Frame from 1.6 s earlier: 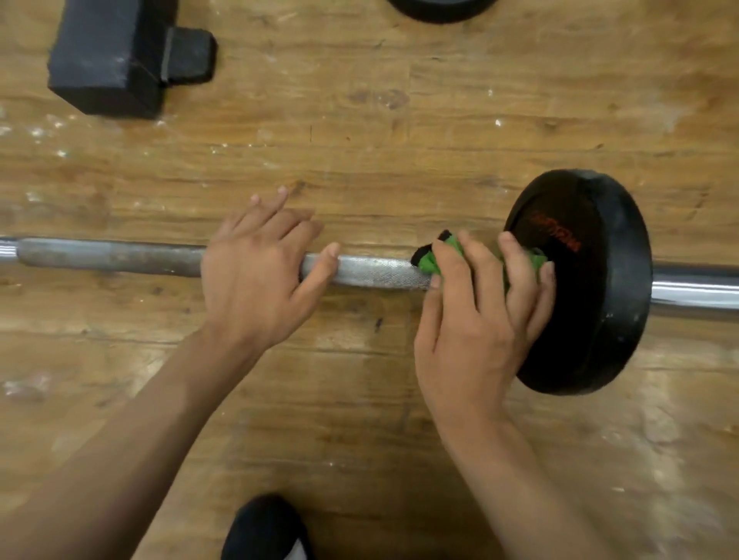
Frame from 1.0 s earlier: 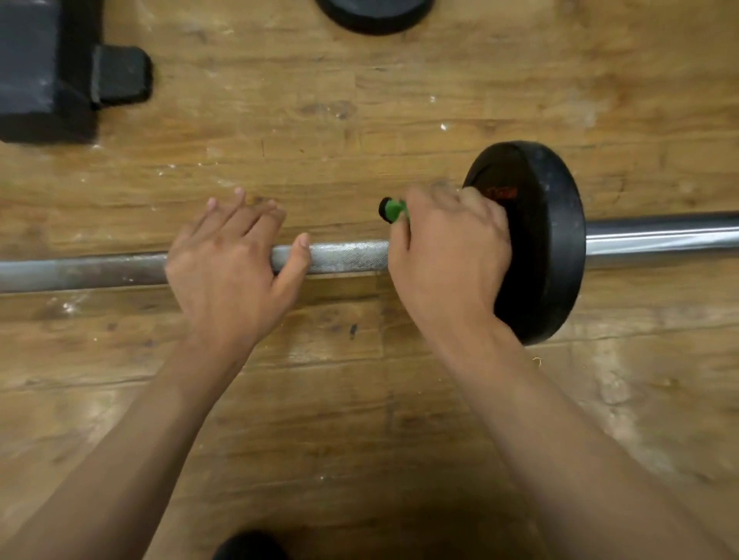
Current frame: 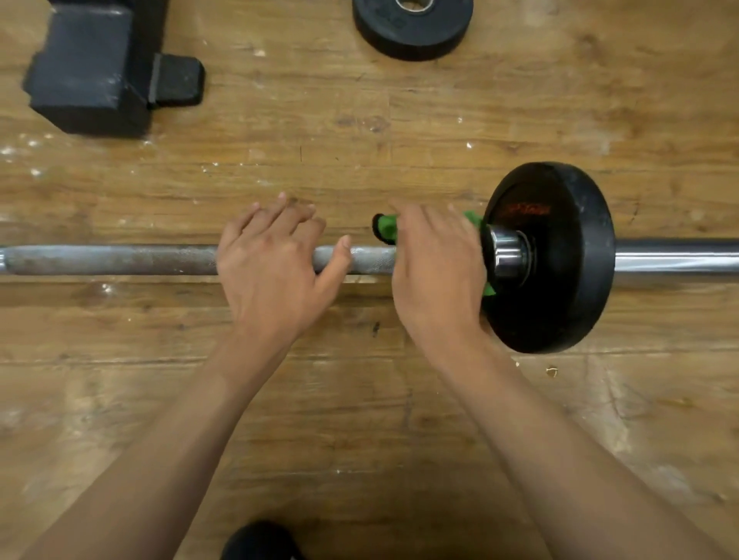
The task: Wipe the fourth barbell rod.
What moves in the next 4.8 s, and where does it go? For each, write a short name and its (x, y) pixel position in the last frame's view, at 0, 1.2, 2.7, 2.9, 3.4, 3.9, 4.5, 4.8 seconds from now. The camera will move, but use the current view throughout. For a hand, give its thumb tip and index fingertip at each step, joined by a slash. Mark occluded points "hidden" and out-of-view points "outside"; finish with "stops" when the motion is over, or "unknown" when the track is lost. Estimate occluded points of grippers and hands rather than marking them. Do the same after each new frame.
steel barbell with black weight plate: (367, 260) (319, 276) (330, 303) (312, 328) (322, 419) (333, 414) (326, 366) (321, 339)
green cloth with black trim: (436, 240) (386, 270) (437, 293) (379, 326) (413, 412) (452, 403) (437, 355) (421, 327)
left hand: (334, 228)/(312, 222) (289, 239)/(269, 237) (293, 271)/(279, 263) (294, 303)/(279, 278) (292, 416)/(280, 361) (297, 409)/(280, 362) (294, 356)/(275, 307) (285, 323)/(275, 280)
right hand: (412, 236)/(403, 215) (354, 272)/(354, 260) (421, 290)/(419, 275) (338, 315)/(336, 305) (380, 395)/(375, 387) (427, 391)/(418, 362) (402, 331)/(396, 334) (390, 321)/(388, 303)

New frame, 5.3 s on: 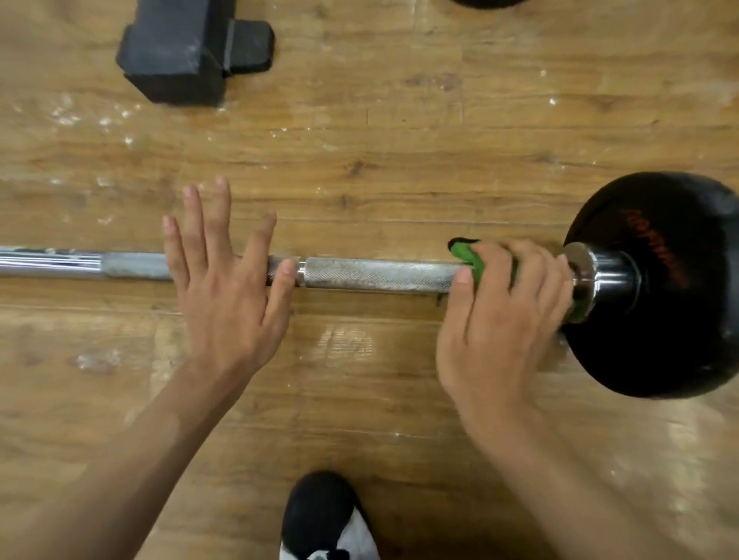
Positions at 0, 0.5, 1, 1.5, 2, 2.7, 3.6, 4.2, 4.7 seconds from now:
steel barbell with black weight plate: (346, 274) (334, 264) (329, 255) (344, 230) (346, 226) (326, 233) (331, 198) (352, 202) (332, 210)
green cloth with black trim: (506, 269) (452, 275) (454, 264) (523, 246) (513, 224) (396, 225) (404, 195) (511, 192) (427, 214)
left hand: (284, 246)/(263, 208) (289, 247)/(287, 202) (292, 245)/(291, 202) (305, 223)/(282, 188) (310, 242)/(310, 187) (287, 275)/(336, 211) (280, 256)/(338, 174) (288, 253)/(338, 172) (300, 205)/(319, 175)
right hand: (476, 264)/(482, 252) (413, 252)/(414, 244) (386, 240)/(382, 236) (482, 194)/(468, 215) (468, 207)/(473, 193) (362, 229)/(366, 200) (366, 197)/(367, 180) (497, 180)/(488, 187) (387, 194)/(387, 181)

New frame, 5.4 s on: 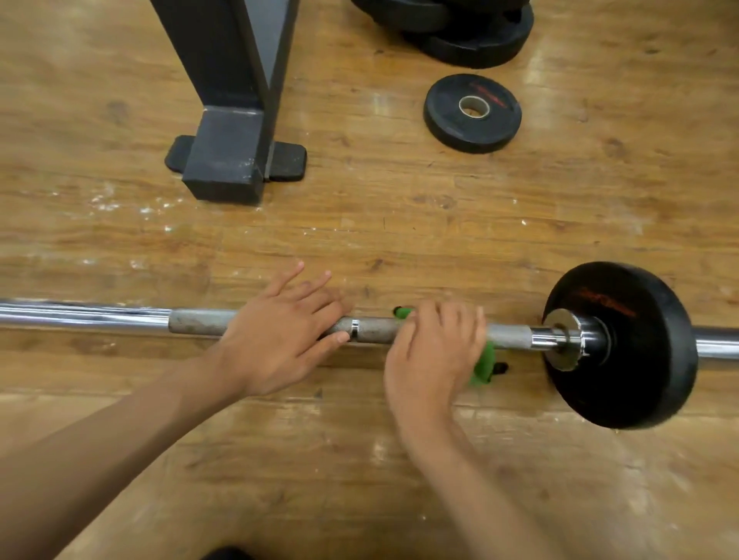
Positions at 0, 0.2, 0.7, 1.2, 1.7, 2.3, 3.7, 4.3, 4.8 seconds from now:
steel barbell with black weight plate: (364, 330) (363, 342) (364, 386) (356, 448) (333, 477) (365, 433) (327, 262) (353, 265) (355, 280)
green cloth with black trim: (448, 342) (451, 348) (522, 380) (442, 448) (413, 479) (466, 435) (399, 260) (484, 265) (489, 279)
left hand: (344, 329)/(342, 310) (338, 343)/(332, 319) (334, 393)/(333, 352) (335, 476)/(332, 409) (326, 518)/(332, 432) (331, 465)/(331, 386) (313, 273)/(300, 232) (307, 277)/(301, 232) (305, 302)/(295, 256)
right hand: (416, 316)/(415, 312) (439, 338)/(436, 321) (499, 378)/(493, 368) (406, 422)/(400, 420) (361, 446)/(359, 454) (437, 418)/(441, 403) (375, 265)/(374, 237) (468, 268)/(475, 248) (475, 279)/(483, 264)

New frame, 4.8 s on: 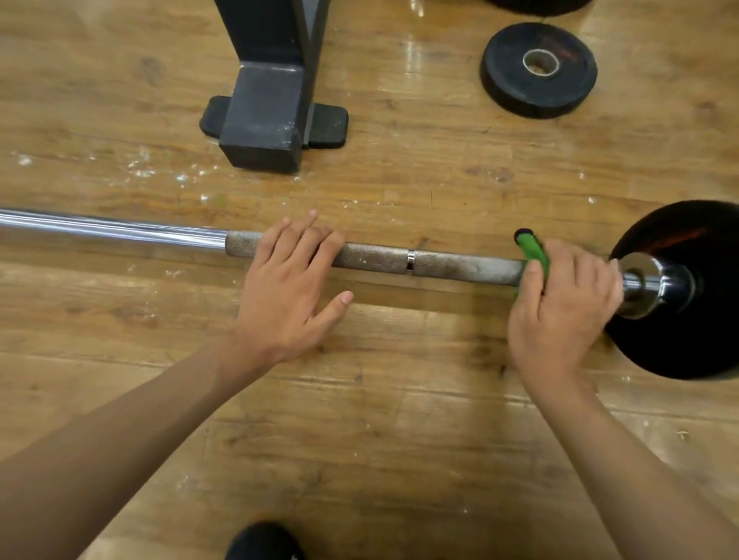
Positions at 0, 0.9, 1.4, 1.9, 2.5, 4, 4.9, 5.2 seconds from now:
steel barbell with black weight plate: (404, 261) (404, 339) (339, 356) (327, 301) (324, 273) (297, 252) (312, 228) (290, 240)
green cloth with black trim: (557, 266) (572, 338) (424, 358) (417, 298) (436, 278) (402, 262) (414, 234) (384, 241)
left hand: (352, 282)/(339, 232) (340, 381)/(326, 306) (282, 369)/(281, 297) (305, 336)/(289, 270) (230, 317)/(253, 245) (196, 232)/(199, 191) (211, 215)/(211, 184) (211, 234)/(209, 206)
right hand: (541, 265)/(550, 248) (558, 336)/(556, 324) (382, 338)/(385, 324) (392, 321)/(366, 264) (382, 281)/(382, 246) (423, 271)/(349, 252) (395, 254)/(366, 213) (341, 260)/(322, 213)

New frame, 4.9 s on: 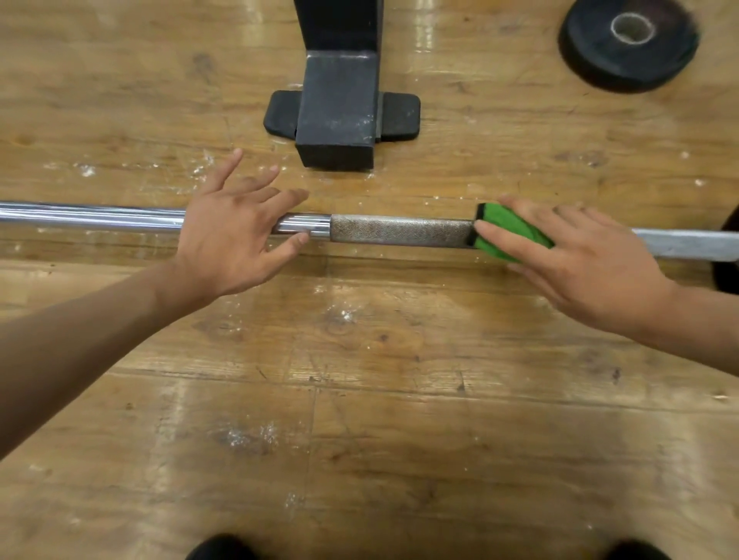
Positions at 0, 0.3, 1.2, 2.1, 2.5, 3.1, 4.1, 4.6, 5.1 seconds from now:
steel barbell with black weight plate: (404, 231) (383, 244) (401, 300) (381, 372) (296, 402) (339, 392) (304, 228) (377, 202) (366, 191)
green cloth with black trim: (537, 234) (502, 244) (554, 309) (526, 385) (380, 405) (444, 394) (394, 234) (502, 204) (459, 193)
left hand: (304, 223)/(294, 189) (306, 244)/(294, 212) (302, 318)/(287, 262) (289, 415)/(283, 331) (279, 448)/(275, 359) (280, 440)/(278, 348) (314, 264)/(288, 203) (329, 237)/(289, 161) (328, 228)/(291, 165)
right hand: (508, 257)/(478, 214) (448, 266)/(428, 216) (502, 320)/(472, 275) (473, 403)/(441, 351) (376, 423)/(315, 383) (420, 410)/(372, 355) (378, 245)/(323, 222) (460, 218)/(439, 166) (422, 207)/(407, 159)

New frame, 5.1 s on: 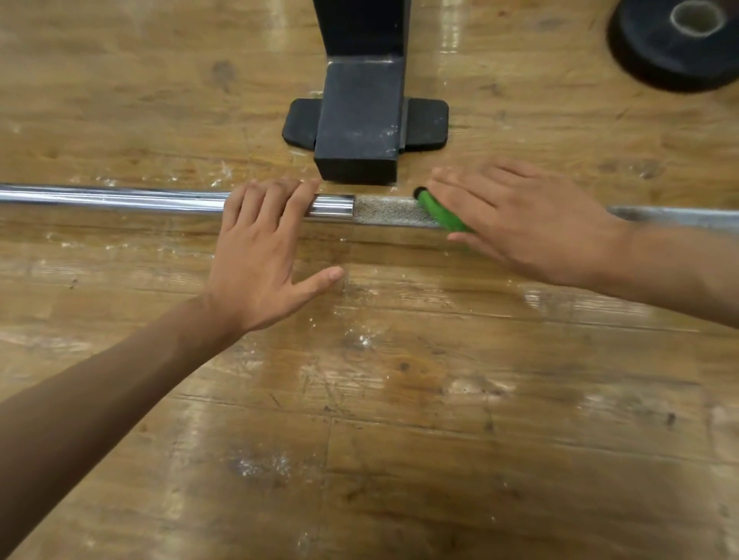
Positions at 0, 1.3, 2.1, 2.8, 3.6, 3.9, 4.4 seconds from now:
steel barbell with black weight plate: (387, 211) (380, 396) (421, 426) (411, 302) (423, 199) (405, 206) (366, 256)
green cloth with black trim: (491, 215) (535, 421) (612, 464) (634, 323) (634, 204) (519, 224) (478, 256)
left hand: (346, 254)/(308, 183) (303, 503)/(282, 378) (337, 517)/(320, 373) (346, 380)/(328, 264) (378, 240)/(332, 176) (379, 251)/(329, 185) (378, 322)/(328, 233)
right hand: (449, 230)/(433, 176) (512, 431)/(441, 393) (597, 465)/(518, 422) (619, 327)/(557, 289) (604, 220)/(557, 182) (489, 220)/(452, 175) (446, 263)/(391, 224)

